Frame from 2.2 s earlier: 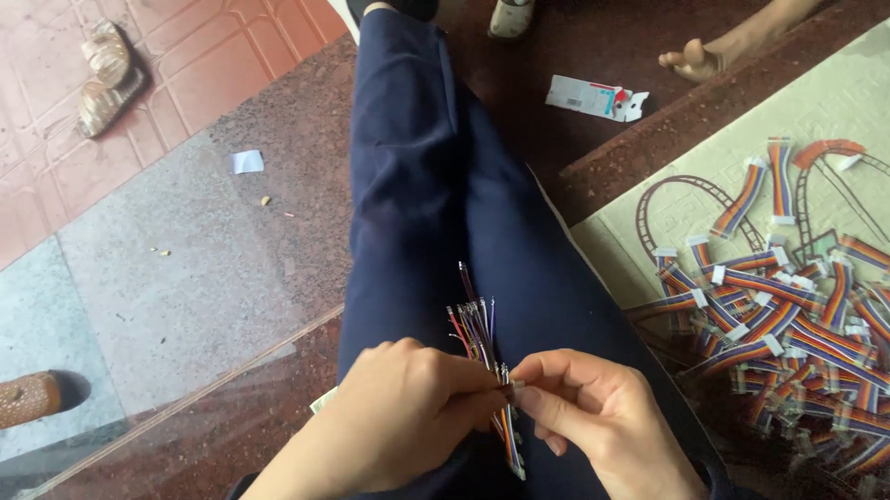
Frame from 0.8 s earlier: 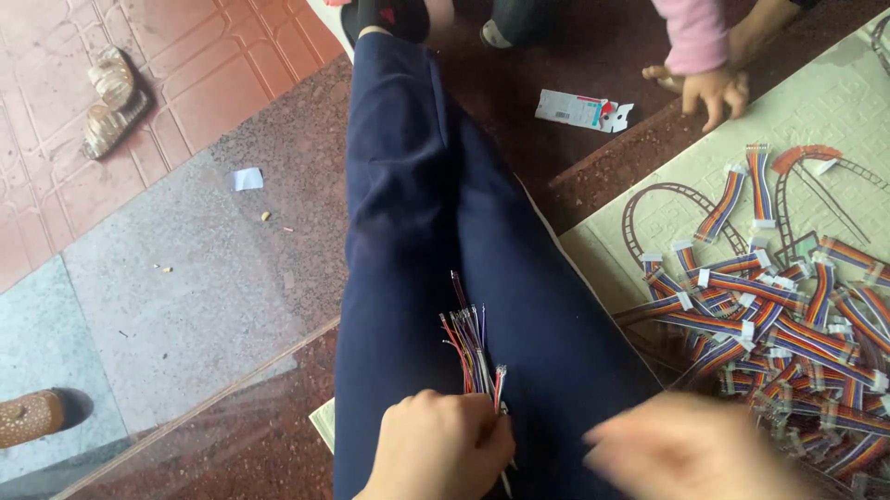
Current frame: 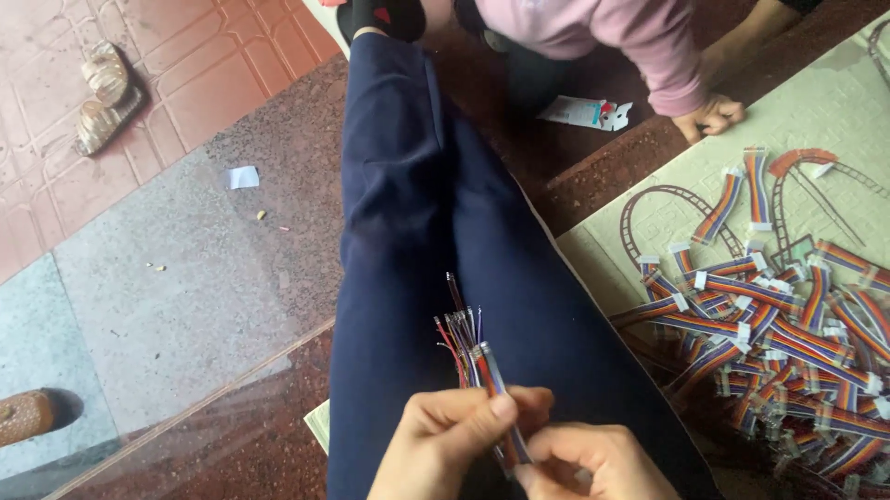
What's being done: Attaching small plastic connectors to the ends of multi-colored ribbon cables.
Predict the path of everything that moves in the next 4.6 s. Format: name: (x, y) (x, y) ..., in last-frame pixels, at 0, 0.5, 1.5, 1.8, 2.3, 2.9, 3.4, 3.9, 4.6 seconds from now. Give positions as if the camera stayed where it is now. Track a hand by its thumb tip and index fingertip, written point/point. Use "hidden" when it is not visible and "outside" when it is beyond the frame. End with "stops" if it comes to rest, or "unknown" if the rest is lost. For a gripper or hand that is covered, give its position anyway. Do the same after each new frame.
multi-colored ribbon cable: (501, 406) (524, 458) (507, 420) (513, 428) (523, 444) (521, 465) (517, 451) (517, 445) (509, 438)
small white plastic connector: hidden hidden (529, 389) (528, 418) (538, 436) (546, 452) (538, 444) (537, 439) (525, 433)
left hand: (510, 407)/(537, 409) (531, 453)/(551, 475) (504, 429)/(521, 441) (505, 438)/(527, 447) (515, 454)/(518, 473) (517, 479)/outside (509, 464)/(505, 482) (511, 454)/(499, 478) (503, 448)/(493, 471)
right hand: (531, 483)/(521, 486) (530, 419)/(514, 440) (540, 404)/(498, 382) (529, 437)/(494, 394) (541, 445)/(518, 443) (557, 457)/(546, 443) (551, 453)/(536, 441) (549, 447)/(533, 436) (538, 443)/(519, 424)

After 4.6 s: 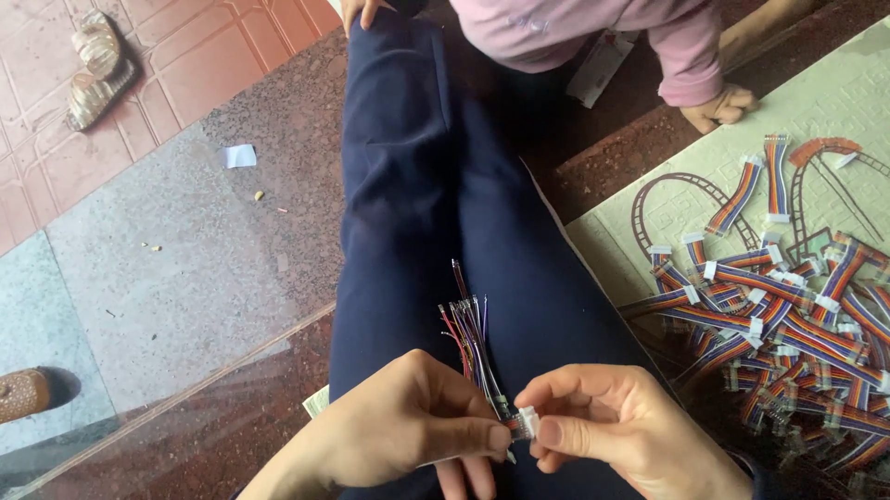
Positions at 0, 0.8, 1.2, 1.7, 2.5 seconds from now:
multi-colored ribbon cable: (510, 428) (501, 420) (503, 409) (509, 420) (501, 409)
small white plastic connector: (527, 422) (516, 418) (515, 405) (524, 413) (513, 406)
left hand: (505, 439)/(495, 462) (491, 437)/(487, 453) (499, 437)/(499, 447) (494, 433)/(491, 449) (482, 421)/(478, 431)
right hand: (540, 432)/(520, 413) (523, 424)/(509, 415) (522, 420)/(510, 409) (534, 424)/(519, 408) (515, 417)/(503, 407)

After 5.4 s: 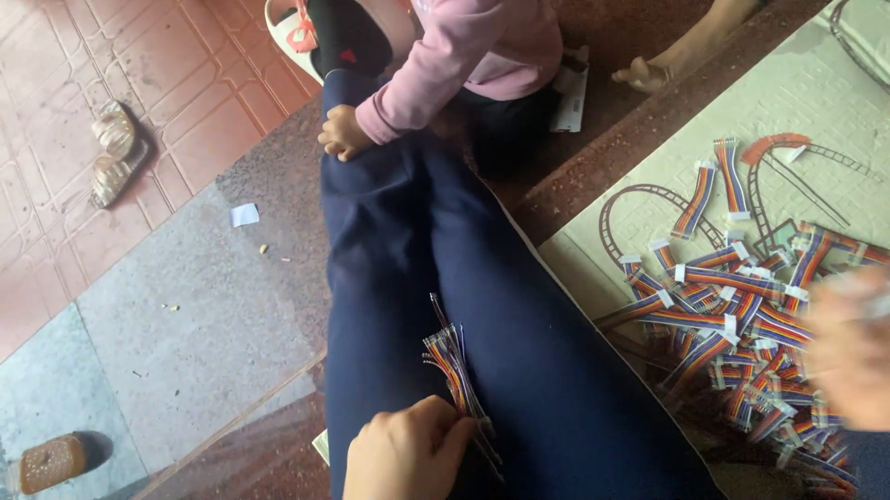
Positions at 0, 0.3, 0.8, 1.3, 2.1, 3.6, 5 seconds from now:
multi-colored ribbon cable: (453, 382) (445, 423) (469, 433) (462, 414) (417, 398) (464, 446) (483, 475)
handful of white plastic connectors: (862, 294) (603, 412) (562, 472) (564, 464) hidden (576, 442) (554, 443)
left hand: (464, 434)/(450, 444) (442, 470)/(438, 470) (476, 493)/(456, 489) (474, 473)/(462, 465) (425, 448)/(420, 445) (454, 450)/(483, 439) (489, 483)/(499, 499)
right hand: (856, 292)/(837, 299) (620, 410)/(628, 451) (574, 493)/(571, 479) (530, 426)/(536, 457) (480, 449)/(475, 420) (519, 463)/(499, 473) (501, 449)/(482, 473)

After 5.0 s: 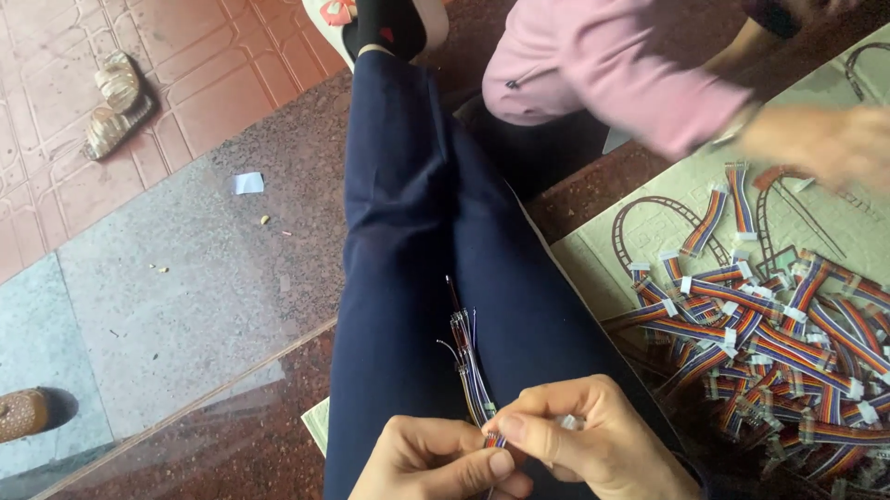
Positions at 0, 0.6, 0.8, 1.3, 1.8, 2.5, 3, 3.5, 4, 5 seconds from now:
multi-colored ribbon cable: (496, 450) (490, 438) (496, 437) (503, 431) (482, 414) (512, 470) (493, 447) (490, 434) (486, 419) (488, 421)
small white plastic connector: hidden hidden hidden hidden hidden (519, 461) (506, 435) (503, 426) (497, 413) (499, 416)
left hand: (503, 457)/(511, 473) (500, 449)/(506, 467) (503, 450)/(514, 467) (510, 439)/(515, 455) (480, 432)/(492, 426) (506, 489)/(514, 492) (492, 465)/(486, 486) (483, 452)/(478, 477) (488, 443)/(481, 461) (481, 441)/(478, 463)
right hand: (516, 425)/(493, 449) (522, 416)/(502, 444) (519, 412)/(491, 436) (513, 411)/(503, 430) (563, 388)/(517, 388) (523, 451)/(502, 449) (528, 446)/(513, 439) (527, 447)/(508, 429) (512, 440)/(501, 428) (512, 439)/(499, 428)

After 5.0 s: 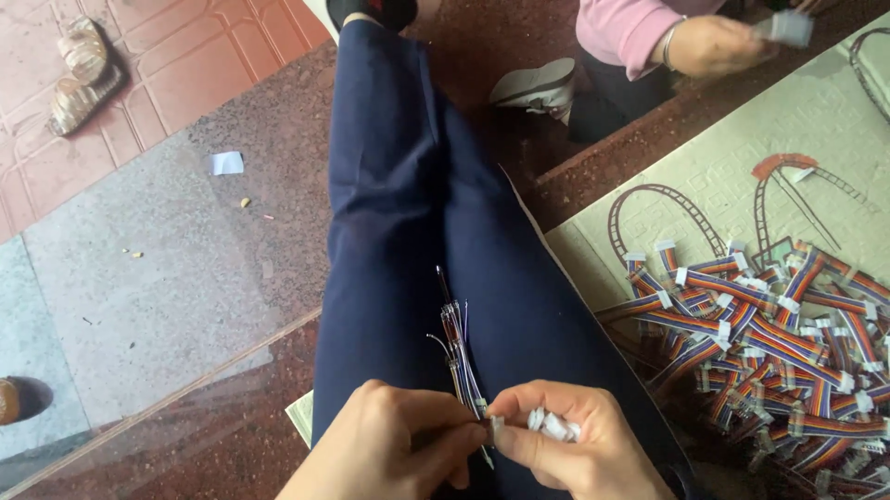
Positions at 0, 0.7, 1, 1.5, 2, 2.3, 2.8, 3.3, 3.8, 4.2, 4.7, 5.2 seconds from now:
multi-colored ribbon cable: (483, 429) (475, 416) (483, 410) (693, 357) (680, 333) stops
handful of white plastic connectors: (552, 425) (551, 425) (557, 412) (835, 444) (663, 465) (558, 477) (568, 469) (557, 483) (562, 476) (567, 470) (574, 462) (579, 467)
small white plastic connector: (495, 426) (491, 420) (501, 407) (757, 370) (728, 326) stops
multi-colored ribbon cable: hidden hidden hidden hidden (475, 424) (467, 417) (491, 397) (476, 425) (500, 458) (506, 457) (496, 421) (490, 442)
left hand: (474, 442)/(471, 464) (472, 442)/(468, 440) (476, 417)/(468, 420) (461, 409)/(441, 421) (466, 397)/(445, 423) (466, 439)/(443, 483) (507, 453)/(532, 426) (459, 390)/(493, 376) (506, 467)/(537, 469) (516, 465)/(535, 484) (493, 433)/(505, 443) (480, 452)/(495, 465)
right hand: (505, 437)/(491, 425) (502, 435)/(488, 422) (510, 418)/(497, 409) (788, 389)/(762, 352) (490, 483)/(514, 481) (511, 486)/(524, 492) (522, 477)/(505, 478) (509, 493)/outside (526, 425)/(490, 445) (521, 437)/(495, 451) (543, 391)/(487, 409) (535, 416)/(516, 399)

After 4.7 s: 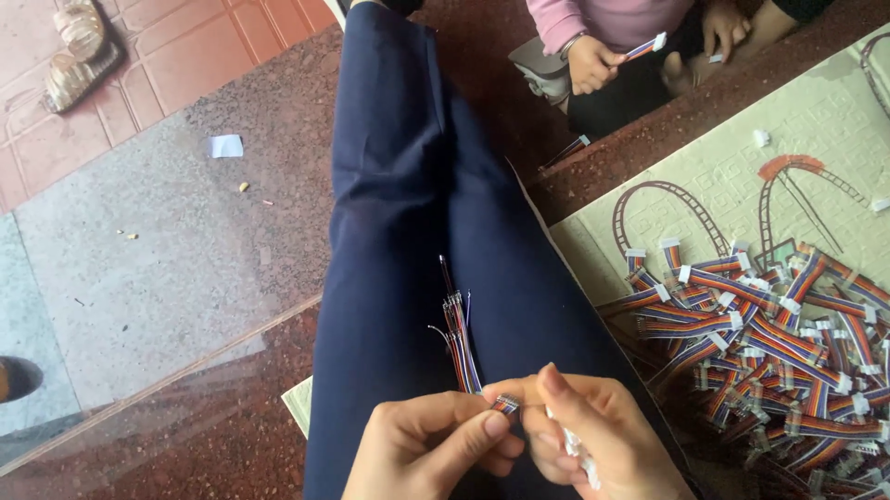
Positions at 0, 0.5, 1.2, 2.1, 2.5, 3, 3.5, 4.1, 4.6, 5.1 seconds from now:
handful of white plastic connectors: (578, 453) (584, 458) (577, 437) (586, 424) (584, 426) (582, 427) (577, 433) (591, 436) (587, 430) (587, 427)
multi-colored ribbon cable: (501, 411) (495, 432) (526, 475) (503, 449) (504, 453) (504, 453) (498, 441) (498, 450) (503, 450) (507, 436)
small white plastic connector: hidden (528, 397) (518, 453) (520, 444) (520, 446) (520, 451) (512, 435) (519, 442) (520, 440) (522, 425)
left hand: (498, 424)/(509, 434) (485, 442)/(499, 455) (512, 490)/outside (496, 468)/(483, 487) (496, 466)/(481, 493) (498, 474)/(484, 490) (485, 462)/(490, 462) (487, 443)/(484, 467) (479, 444)/(488, 464) (491, 455)/(492, 463)
right hand: (548, 383)/(491, 400) (540, 407)/(520, 390) (531, 463)/(512, 474) (535, 451)/(518, 443) (536, 454)/(519, 452) (536, 458)/(521, 449) (524, 449)/(513, 441) (535, 452)/(516, 445) (537, 448)/(518, 438) (533, 440)/(518, 430)

